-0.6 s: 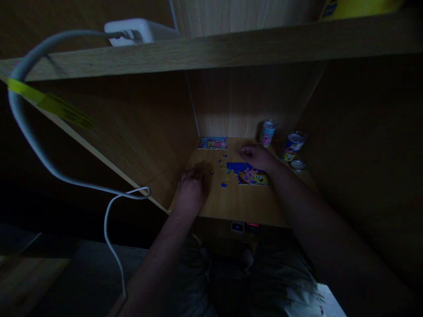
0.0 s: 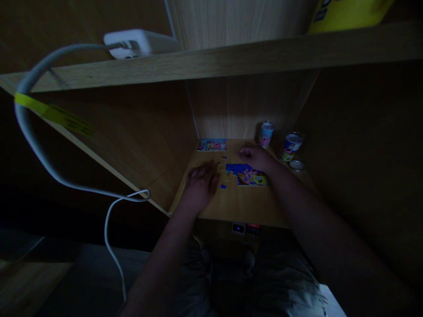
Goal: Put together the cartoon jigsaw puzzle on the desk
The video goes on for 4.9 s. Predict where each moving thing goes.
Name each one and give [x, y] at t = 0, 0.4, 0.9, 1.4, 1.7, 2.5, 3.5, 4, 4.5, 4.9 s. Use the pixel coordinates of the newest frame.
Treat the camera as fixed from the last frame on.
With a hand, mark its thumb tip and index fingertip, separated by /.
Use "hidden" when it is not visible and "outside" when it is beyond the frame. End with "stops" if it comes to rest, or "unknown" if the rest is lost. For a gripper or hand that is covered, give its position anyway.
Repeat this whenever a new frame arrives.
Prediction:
left hand: [216, 179]/[217, 169] [225, 181]/[225, 163] [220, 178]/[219, 174] [215, 181]/[223, 177] [215, 185]/[218, 191] [221, 184]/[221, 182] [228, 185]/[228, 182] [230, 186]/[232, 187] [224, 180]/[228, 179] [196, 173]/[202, 169]

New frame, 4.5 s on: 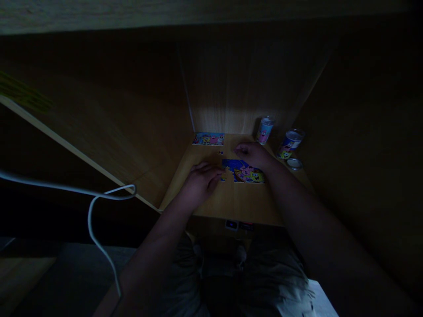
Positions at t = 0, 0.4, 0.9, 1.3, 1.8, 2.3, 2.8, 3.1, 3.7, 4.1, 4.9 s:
left hand: [219, 177]/[223, 175] [190, 168]/[196, 164] [203, 174]/[208, 173] [206, 177]/[214, 171] [189, 173]/[198, 166] [197, 171]/[202, 169] [197, 175]/[204, 176] [209, 174]/[207, 175] [197, 172]/[203, 169] [200, 171]/[204, 164] [194, 170]/[199, 167]

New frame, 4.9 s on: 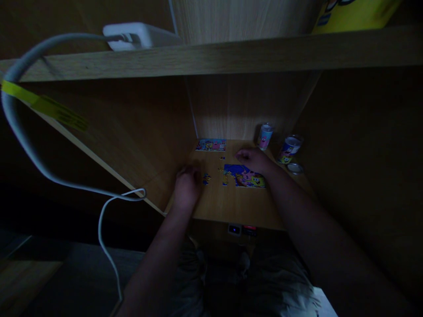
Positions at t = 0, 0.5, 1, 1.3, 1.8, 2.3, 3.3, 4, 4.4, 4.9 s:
blue jigsaw piece: [206, 182] [206, 182] [206, 182] [206, 182] [206, 182] [206, 182] [206, 182] [206, 182] [224, 187] [226, 189]
left hand: [198, 175]/[202, 171] [202, 175]/[203, 175] [195, 177]/[201, 174] [197, 177]/[202, 178] [206, 177]/[207, 175] [198, 172]/[199, 169] [216, 176]/[210, 189] [210, 181]/[218, 179] [223, 191]/[220, 192] [226, 195]/[224, 192]

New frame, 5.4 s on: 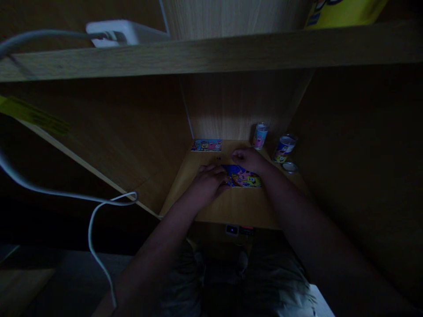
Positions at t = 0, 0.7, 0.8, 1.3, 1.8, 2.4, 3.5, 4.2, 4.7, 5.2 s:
dark multicolored jigsaw piece: [219, 158] [219, 158] [219, 158] [219, 158] [219, 158] [219, 158] [219, 167] hidden hidden hidden
left hand: [228, 188]/[228, 184] [230, 188]/[234, 186] [231, 188]/[234, 189] [190, 169]/[196, 166] [193, 176]/[198, 172] [199, 173]/[203, 171] [214, 179]/[215, 177] [212, 178]/[215, 174] [211, 179]/[213, 177] [214, 180]/[215, 178]
right hand: [232, 157]/[233, 161] [232, 157]/[233, 161] [232, 157]/[233, 161] [233, 158]/[233, 161] [233, 157]/[233, 161] [231, 159]/[226, 158] [223, 169]/[216, 171] [223, 161]/[224, 166] [227, 156]/[231, 163] [227, 157]/[233, 164]

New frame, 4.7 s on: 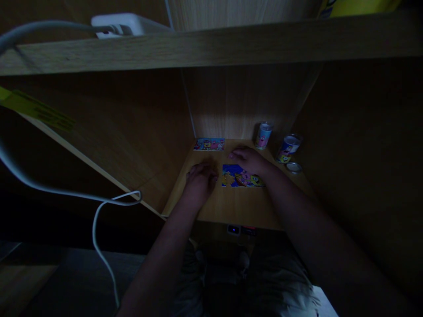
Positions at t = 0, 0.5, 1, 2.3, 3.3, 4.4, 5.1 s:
left hand: [214, 179]/[216, 176] [217, 180]/[217, 178] [217, 180]/[218, 177] [227, 182]/[233, 184] [222, 187]/[231, 191] [219, 184]/[225, 189] [220, 184]/[228, 188]
right hand: [230, 156]/[234, 163] [230, 156]/[236, 163] [230, 157]/[236, 164] [229, 158]/[236, 164] [229, 158]/[236, 164] [230, 187]/[230, 182] [230, 188]/[229, 183]

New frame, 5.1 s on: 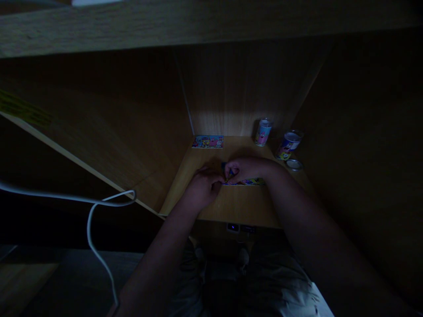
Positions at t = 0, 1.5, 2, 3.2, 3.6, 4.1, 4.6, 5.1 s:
left hand: [218, 183]/[227, 186] [223, 187]/[234, 189] [224, 188]/[234, 191] [201, 177]/[210, 167] [201, 173]/[203, 171] [203, 173]/[202, 173] [201, 171]/[208, 167] [211, 176]/[206, 170]
right hand: [229, 186]/[228, 181] [232, 191]/[230, 184] [233, 189]/[231, 186] [237, 159]/[241, 163] [239, 155]/[241, 159] [238, 157]/[240, 161] stops

